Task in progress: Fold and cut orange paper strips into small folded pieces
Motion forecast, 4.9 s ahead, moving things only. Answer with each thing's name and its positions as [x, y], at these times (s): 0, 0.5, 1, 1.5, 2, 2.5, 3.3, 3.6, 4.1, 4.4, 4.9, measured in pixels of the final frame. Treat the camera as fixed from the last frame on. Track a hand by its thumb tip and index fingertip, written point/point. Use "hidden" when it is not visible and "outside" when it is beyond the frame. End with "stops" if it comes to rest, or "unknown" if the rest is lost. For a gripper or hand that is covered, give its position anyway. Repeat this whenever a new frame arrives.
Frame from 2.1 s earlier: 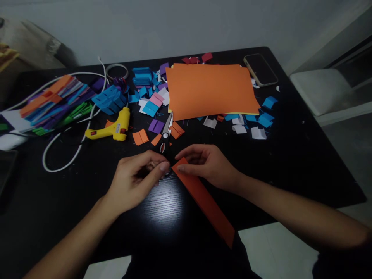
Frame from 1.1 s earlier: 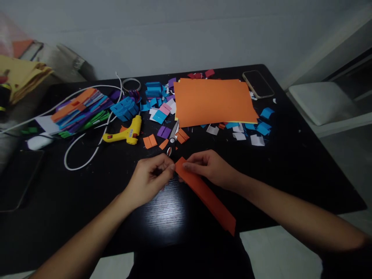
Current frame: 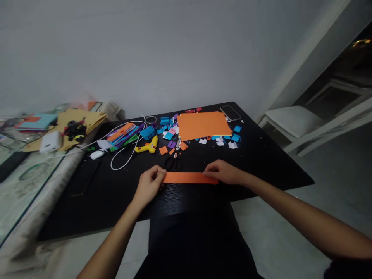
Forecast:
folded orange paper strip: [189, 177] [186, 183] stops
left hand: [167, 169]/[164, 179] [175, 191]/[180, 187] [179, 191]/[186, 187] [179, 193]/[186, 188] [178, 197]/[186, 189] [179, 199]/[187, 190] [186, 195]/[189, 188] [189, 195]/[191, 189] [194, 194]/[192, 188] [189, 196]/[186, 186] [174, 200]/[171, 189]
right hand: [202, 173]/[205, 179] [195, 186]/[191, 190] [195, 186]/[194, 191] [194, 189]/[192, 191] [203, 189]/[196, 188] [194, 189]/[190, 179] [206, 184]/[201, 181] [200, 187]/[195, 183] [206, 185]/[202, 176] [205, 185]/[202, 177] [187, 193]/[187, 182]

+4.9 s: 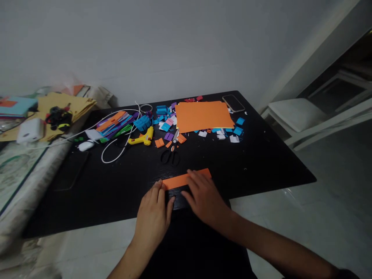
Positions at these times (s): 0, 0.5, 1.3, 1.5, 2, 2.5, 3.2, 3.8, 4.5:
left hand: [171, 197]/[167, 185] [170, 196]/[166, 185] [168, 195]/[166, 186] [168, 196]/[166, 186] [168, 195]/[166, 186] [168, 195]/[166, 186] [168, 195]/[165, 187] [188, 174]/[186, 178] [170, 176]/[167, 184]
right hand: [184, 190]/[185, 178] [178, 193]/[178, 179] [181, 178]/[180, 181] [170, 179]/[172, 182] [184, 173]/[186, 178] [201, 168]/[203, 175] [209, 165]/[212, 173] [196, 178]/[192, 180] [196, 178]/[193, 181]

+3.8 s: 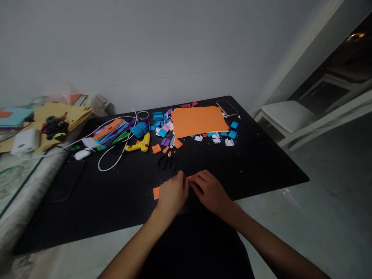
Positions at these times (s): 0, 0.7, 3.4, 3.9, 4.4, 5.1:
left hand: [186, 179]/[184, 183] [167, 182]/[165, 190] unknown

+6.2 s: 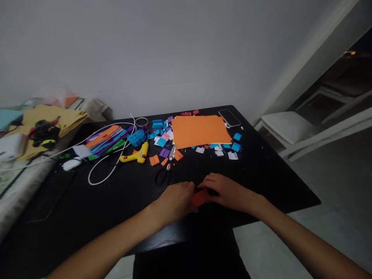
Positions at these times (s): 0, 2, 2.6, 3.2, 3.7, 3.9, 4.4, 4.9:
folded orange paper strip: [199, 198] [182, 160] [165, 176] [171, 166] [163, 171] [160, 176] [156, 176] [151, 183]
left hand: [197, 205]/[192, 194] [179, 137]/[177, 145] [156, 117]/[155, 126] [168, 132]/[166, 124] [169, 135]/[171, 131] [170, 137]/[169, 139] [167, 134]/[165, 143] [165, 130]/[163, 139]
right hand: [207, 196]/[198, 191] [178, 130]/[179, 125] [157, 120]/[157, 115] [167, 124]/[169, 123] [165, 124]/[168, 121] [166, 124]/[169, 116] [165, 126]/[165, 123] [165, 125]/[165, 123]

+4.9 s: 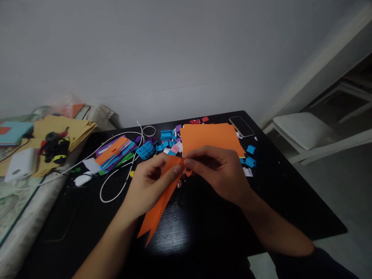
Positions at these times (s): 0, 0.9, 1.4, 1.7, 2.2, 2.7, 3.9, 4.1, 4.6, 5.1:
folded orange paper strip: [162, 198] [162, 204] [162, 202] [163, 205] [161, 204] [160, 206] [164, 213] [167, 201] [164, 206] [173, 175]
right hand: [183, 162]/[183, 159] [181, 173]/[181, 166] [182, 173]/[181, 168] [182, 174]/[182, 167] [183, 172]/[183, 168] [184, 176]/[182, 171] [185, 165]/[188, 172] [188, 161]/[190, 166] [184, 166]/[186, 166] [193, 146]/[198, 150]

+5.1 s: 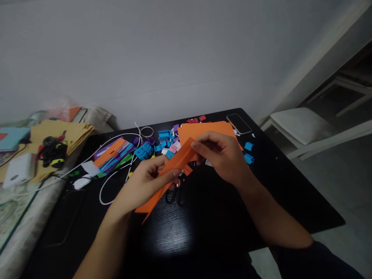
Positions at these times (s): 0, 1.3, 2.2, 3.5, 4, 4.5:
folded orange paper strip: [169, 174] [186, 173] [193, 181] [199, 194] stops
left hand: [182, 170]/[177, 178] [170, 156]/[168, 166] [180, 163]/[179, 174] [174, 165]/[178, 162] [172, 164]/[178, 163] [166, 160]/[170, 159]
right hand: [188, 145]/[193, 149] [171, 166]/[174, 171] [173, 159]/[176, 162] [177, 157]/[178, 167] stops

